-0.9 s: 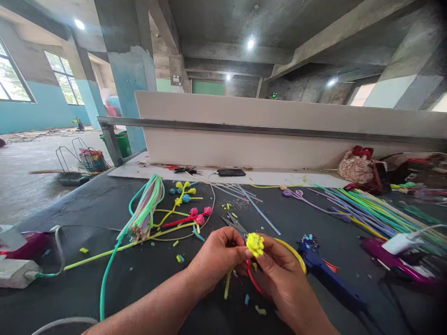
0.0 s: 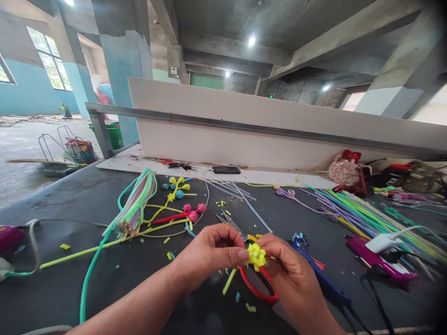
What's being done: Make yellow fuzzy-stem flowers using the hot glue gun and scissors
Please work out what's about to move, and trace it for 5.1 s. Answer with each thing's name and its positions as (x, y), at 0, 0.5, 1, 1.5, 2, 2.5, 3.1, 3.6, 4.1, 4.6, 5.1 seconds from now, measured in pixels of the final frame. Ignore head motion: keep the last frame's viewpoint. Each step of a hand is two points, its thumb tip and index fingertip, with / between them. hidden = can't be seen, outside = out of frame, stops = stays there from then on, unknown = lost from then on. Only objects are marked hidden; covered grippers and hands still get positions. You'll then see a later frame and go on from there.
yellow pipe-cleaner flower: (256, 256) (254, 254) (251, 250) (248, 259) (248, 251) (245, 254) (255, 252) (254, 257) (253, 263) (248, 261) (251, 261)
left hand: (254, 255)/(242, 250) (253, 253)/(244, 250) (246, 253)/(246, 256) (233, 255)/(243, 266) (246, 253)/(248, 257) (241, 251)/(243, 263) (241, 255)/(253, 261) (242, 247)/(245, 253) (243, 256)/(244, 263) (235, 253)/(238, 263) (239, 253)/(242, 263)
right hand: (261, 257)/(259, 265) (256, 255)/(254, 262) (251, 252)/(250, 259) (246, 256)/(248, 262) (247, 251)/(248, 257) (244, 252)/(243, 257) (252, 255)/(252, 258) (255, 257)/(254, 259) (257, 261)/(257, 267) stops

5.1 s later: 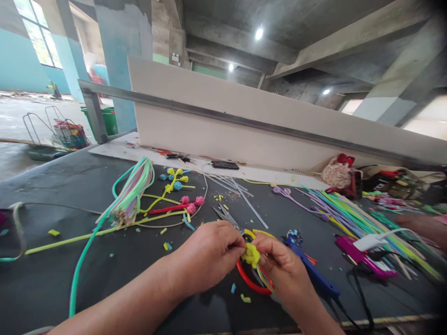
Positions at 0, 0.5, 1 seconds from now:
yellow pipe-cleaner flower: (251, 255) (257, 272) (251, 288)
left hand: (239, 247)/(242, 256) (248, 262)/(251, 261) (245, 278)/(245, 281)
right hand: (253, 254)/(254, 261) (258, 268)/(259, 274) (253, 282)/(254, 287)

